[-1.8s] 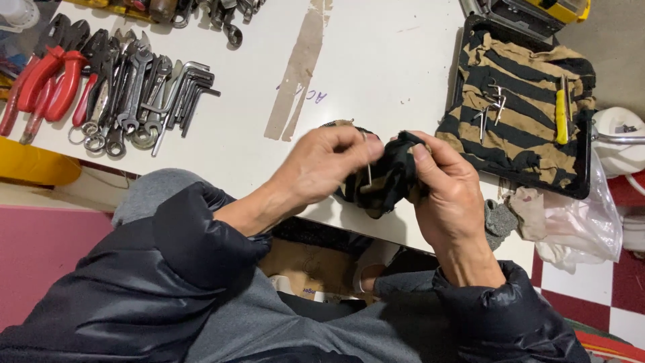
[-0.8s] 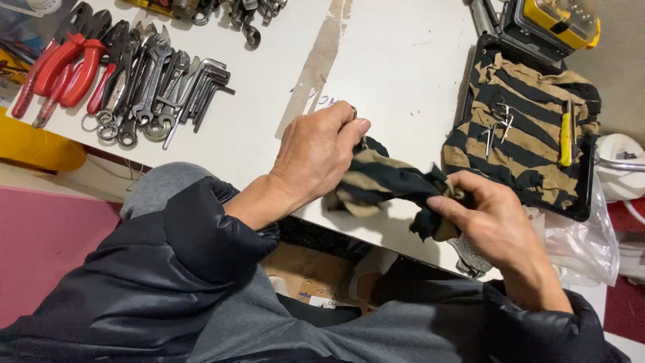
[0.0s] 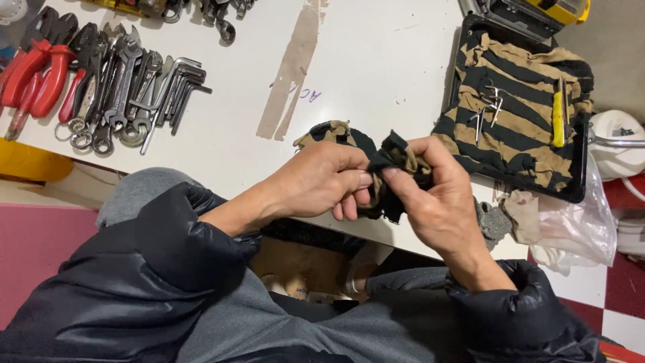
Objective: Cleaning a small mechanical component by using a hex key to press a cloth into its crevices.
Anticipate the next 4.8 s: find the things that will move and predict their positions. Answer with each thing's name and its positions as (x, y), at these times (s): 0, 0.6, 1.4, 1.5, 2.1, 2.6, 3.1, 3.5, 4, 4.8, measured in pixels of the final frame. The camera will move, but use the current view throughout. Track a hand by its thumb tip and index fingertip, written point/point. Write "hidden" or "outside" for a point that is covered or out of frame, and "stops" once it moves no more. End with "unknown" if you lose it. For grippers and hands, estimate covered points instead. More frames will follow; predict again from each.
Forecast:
black and tan striped rag: (381, 173) (379, 173) (383, 178) (383, 179) (394, 172) (387, 179) (389, 180) (389, 181) (387, 181) (384, 179)
small silver hex key: (370, 149) (375, 176) (377, 169) (379, 166) (388, 146) (381, 164) (383, 164) (384, 164) (383, 165) (381, 151)
left hand: (371, 179)/(365, 193) (373, 173)/(374, 190) (374, 176)/(380, 179) (375, 179)/(379, 185) (371, 167)/(379, 164) (374, 177)/(381, 171) (375, 171)/(386, 174) (375, 174)/(380, 171) (373, 172)/(384, 176) (370, 162)/(373, 159)
right hand: (389, 170)/(397, 165) (393, 169)/(392, 157) (400, 169)/(409, 150) (394, 170)/(405, 154) (424, 152)/(437, 129) (401, 163)/(405, 143) (397, 165)/(402, 144) (402, 161)/(407, 144) (401, 164)/(406, 145) (394, 162)/(402, 149)

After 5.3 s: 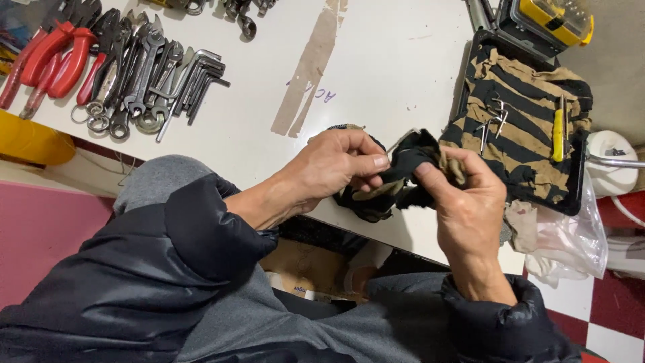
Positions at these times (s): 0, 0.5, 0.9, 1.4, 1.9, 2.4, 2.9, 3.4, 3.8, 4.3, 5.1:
small silver hex key: (400, 141) (409, 142) (395, 112) (392, 104) (404, 126) (396, 169) (400, 168) (404, 166) (410, 161) (419, 155) (418, 158)
left hand: (384, 161)/(385, 161) (390, 162)/(389, 162) (379, 137)/(378, 138) (375, 131)/(375, 133) (385, 148)/(388, 146) (391, 175)/(396, 176) (390, 167)/(394, 171) (393, 173)/(397, 181) (392, 170)/(395, 173) (393, 167)/(398, 182) (390, 174)/(390, 174)
right hand: (416, 162)/(429, 147) (422, 180)/(431, 168) (452, 171)/(462, 172) (430, 182)/(430, 156) (433, 168)/(432, 154) (411, 162)/(416, 148) (406, 166)/(408, 157) (426, 160)/(426, 151) (416, 165)/(415, 154) (412, 170)/(412, 161) (404, 170)/(406, 163)

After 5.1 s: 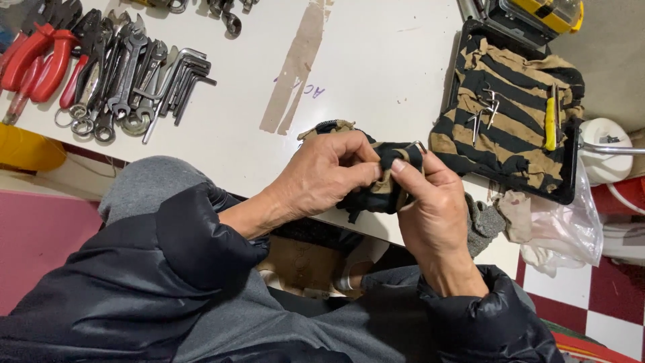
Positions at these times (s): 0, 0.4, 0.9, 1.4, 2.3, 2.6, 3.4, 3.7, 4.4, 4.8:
black and tan striped rag: (381, 177) (397, 170) (387, 183) (381, 175) (379, 180) (385, 178) (377, 181) (385, 177) (377, 179) (387, 181)
small silver hex key: (405, 151) (396, 151) (390, 164) (387, 165) (383, 166) (380, 144) (387, 162) (389, 169) (376, 167) (389, 161)
left hand: (378, 168)/(377, 168) (380, 170)/(379, 171) (381, 175)/(387, 172) (380, 172)/(384, 171) (380, 176)/(382, 178) (374, 163)/(377, 163) (376, 178)/(382, 176) (376, 183)/(385, 174) (372, 173)/(375, 183) (365, 162)/(371, 171)
right hand: (392, 164)/(393, 157) (434, 152)/(436, 146) (404, 163)/(412, 153) (397, 164)/(403, 152) (402, 172)/(398, 153) (418, 167)/(422, 146) (390, 171)/(397, 151) (413, 153)/(420, 138) (381, 182)/(385, 165) (424, 158)/(433, 143)

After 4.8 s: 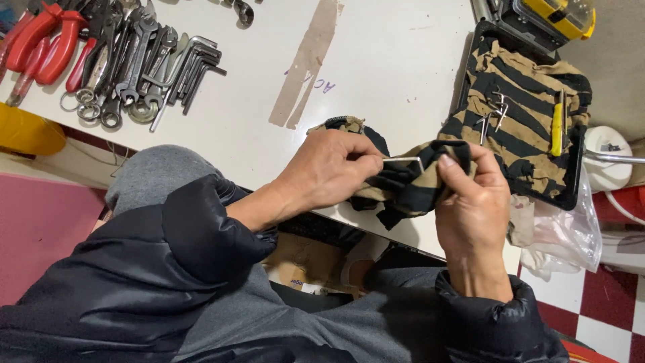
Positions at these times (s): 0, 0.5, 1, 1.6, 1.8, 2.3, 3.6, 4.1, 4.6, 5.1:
left hand: (378, 160)/(383, 169) (384, 173)/(390, 171) (390, 178)/(397, 174) (392, 180)/(398, 174) (392, 177)/(398, 171) (390, 175)/(400, 179) (396, 184)/(400, 182) (389, 171)/(390, 172) (391, 169)/(391, 171) (388, 168)/(387, 161)
right hand: (437, 158)/(447, 144) (404, 164)/(405, 153) (413, 160)/(414, 152) (411, 166)/(413, 160) (403, 169)/(405, 161) (404, 169)/(406, 162) (416, 165)/(423, 151) (436, 161)/(437, 145) (413, 176)/(414, 154) (412, 168)/(412, 160)

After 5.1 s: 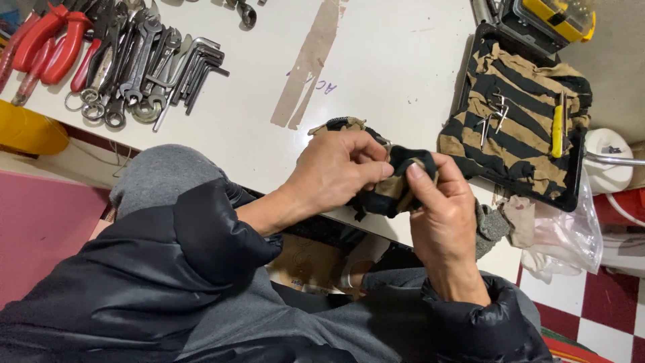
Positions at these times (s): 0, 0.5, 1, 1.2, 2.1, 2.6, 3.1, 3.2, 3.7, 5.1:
black and tan striped rag: (389, 179) (381, 172) (383, 179) (382, 181) (381, 187) (373, 167) (382, 189) (381, 189) (376, 173) (380, 205)
small silver hex key: hidden hidden hidden (393, 162) (398, 170) (398, 170) (398, 170) hidden hidden (402, 179)
left hand: (389, 168)/(389, 161) (383, 182)/(385, 175) (384, 170)/(389, 175) (383, 160)/(389, 168) (388, 154)/(396, 162) (384, 178)/(375, 190) (393, 168)/(397, 164) (392, 167)/(397, 169) (384, 168)/(380, 177) (406, 161)/(408, 164)
right hand: (413, 168)/(413, 160) (394, 168)/(409, 159) (395, 180)/(409, 169) (394, 181)/(407, 170) (400, 194)/(412, 180) (395, 193)/(394, 175) (394, 196)/(406, 179) (389, 198)/(401, 182) (379, 195)/(392, 176) (413, 196)/(422, 179)

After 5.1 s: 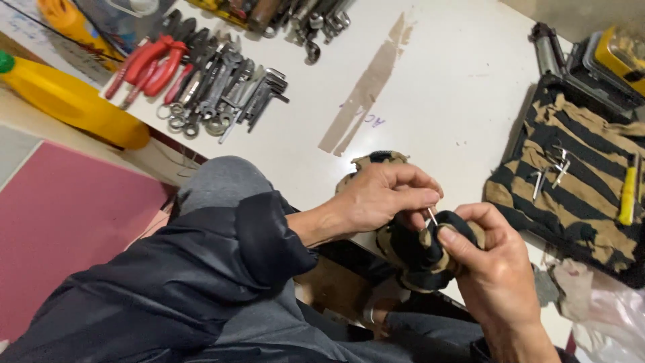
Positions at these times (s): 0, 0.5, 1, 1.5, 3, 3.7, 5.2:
black and tan striped rag: (408, 237) (407, 237) (423, 228) (419, 222) stops
small silver hex key: (431, 214) (437, 207) (306, 62) hidden hidden hidden hidden
left hand: (438, 196)/(440, 199) (443, 205)/(443, 209) (302, 73)/(302, 64) (264, 78)/(268, 83) (311, 109)/(299, 110) (320, 113)/(310, 114) (327, 123)/(315, 124)
right hand: (442, 232)/(453, 217) (446, 237)/(459, 226) (520, 236)/(542, 226) (469, 231)/(473, 219) (569, 221)/(564, 215) (539, 205)/(542, 207) (534, 201)/(525, 200)

